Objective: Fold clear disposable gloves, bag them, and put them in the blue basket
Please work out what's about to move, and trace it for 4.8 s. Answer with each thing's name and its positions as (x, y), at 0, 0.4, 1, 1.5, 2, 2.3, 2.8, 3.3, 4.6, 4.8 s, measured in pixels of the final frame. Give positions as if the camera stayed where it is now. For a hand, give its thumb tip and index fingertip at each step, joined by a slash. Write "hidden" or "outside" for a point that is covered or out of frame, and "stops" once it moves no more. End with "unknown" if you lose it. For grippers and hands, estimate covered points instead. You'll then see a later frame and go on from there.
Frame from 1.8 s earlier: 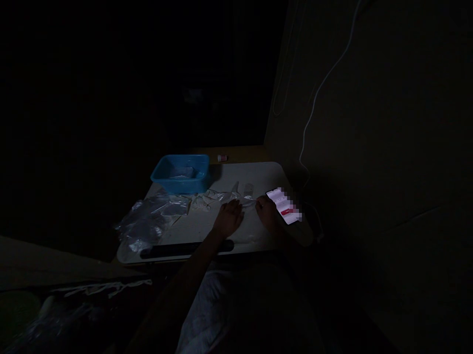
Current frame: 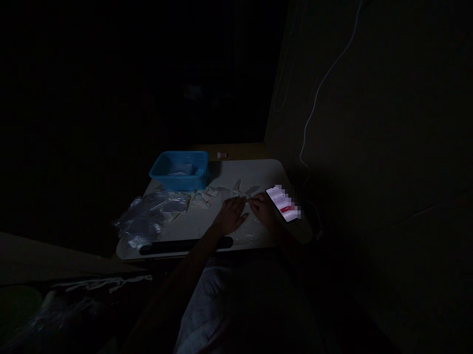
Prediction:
right hand: (251, 204)/(247, 203) (256, 203)/(249, 200) (259, 209)/(253, 198) (257, 208)/(254, 196) (258, 207)/(255, 195) (259, 208)/(256, 196) (266, 214)/(262, 203) (257, 208)/(252, 196) (244, 201)/(234, 193) (241, 198)/(233, 189)

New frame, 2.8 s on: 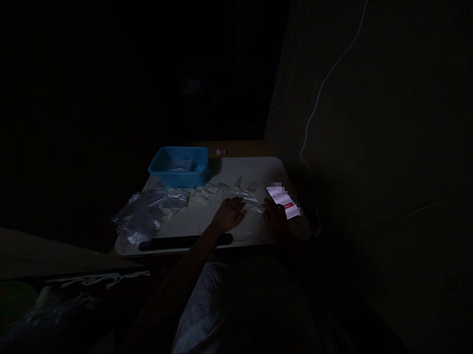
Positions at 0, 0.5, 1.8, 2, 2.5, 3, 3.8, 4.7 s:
clear disposable glove: (248, 206) (247, 205) (242, 201) (240, 201) (241, 200) (238, 199) (243, 202) (241, 206)
left hand: (245, 213)/(246, 205) (245, 213)/(245, 204) (244, 213)/(245, 205) (245, 213)/(246, 206) (246, 213)/(246, 205) (245, 214)/(246, 205) (243, 211)/(246, 203) (221, 251)/(230, 226)
right hand: (266, 211)/(262, 200) (257, 205)/(251, 194) (244, 199)/(234, 190) (241, 195)/(233, 186) (242, 187)/(232, 182) unknown

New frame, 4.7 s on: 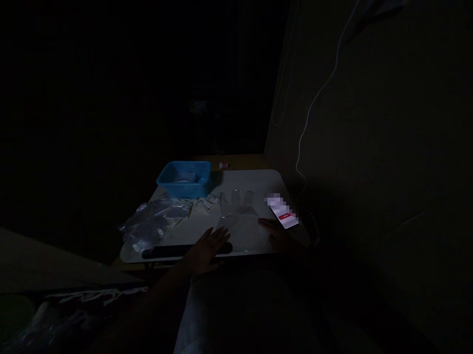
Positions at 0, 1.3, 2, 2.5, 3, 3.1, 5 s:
clear disposable glove: (241, 216) (242, 221) (245, 224) (246, 225) (245, 224) (245, 222) (245, 212)
left hand: (222, 261)/(230, 236) (231, 254)/(241, 240) (234, 245)/(242, 237) (238, 246)/(246, 229) (236, 245)/(239, 217) (235, 239)/(240, 220) unknown
right hand: (271, 237)/(257, 222) (269, 214)/(265, 212) (259, 230)/(255, 233) (255, 232)/(254, 237) (251, 228)/(249, 232) (252, 228)/(248, 231) (258, 219)/(257, 223)

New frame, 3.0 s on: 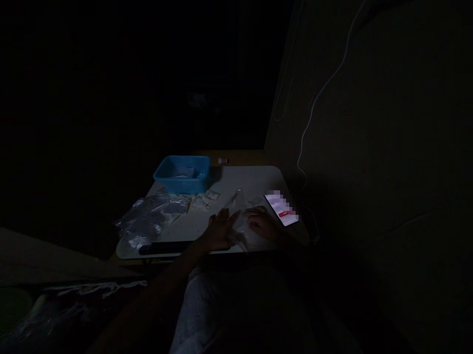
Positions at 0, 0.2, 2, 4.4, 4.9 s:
clear disposable glove: (244, 220) (244, 219) (244, 209) (240, 212) (240, 213)
right hand: (250, 225)/(248, 229) (251, 225)/(247, 228) (258, 216)/(257, 220) (258, 214)/(254, 209) (254, 215)/(249, 211)

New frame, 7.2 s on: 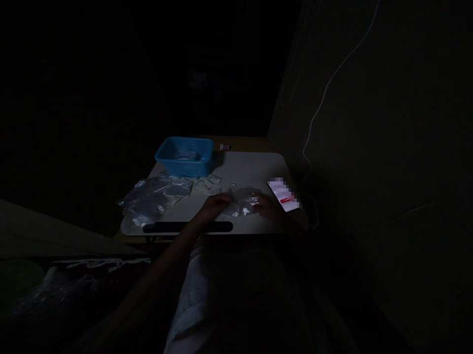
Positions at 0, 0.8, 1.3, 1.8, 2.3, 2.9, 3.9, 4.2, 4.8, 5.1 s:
clear disposable glove: (242, 202) (238, 203) (236, 201) (234, 200) (239, 192) stops
left hand: (229, 204)/(229, 202) (223, 219)/(223, 202) (218, 215)/(217, 203) (234, 215)/(226, 201) (237, 207)/(232, 192) (228, 203)/(222, 190) stops
right hand: (253, 210)/(247, 196) (254, 204)/(252, 196) (255, 204)/(254, 196) (255, 204)/(253, 197) (260, 199)/(258, 193) (263, 199)/(260, 195) (250, 214)/(254, 202) (251, 209)/(251, 197) (238, 197)/(241, 185) (240, 196)/(244, 184)

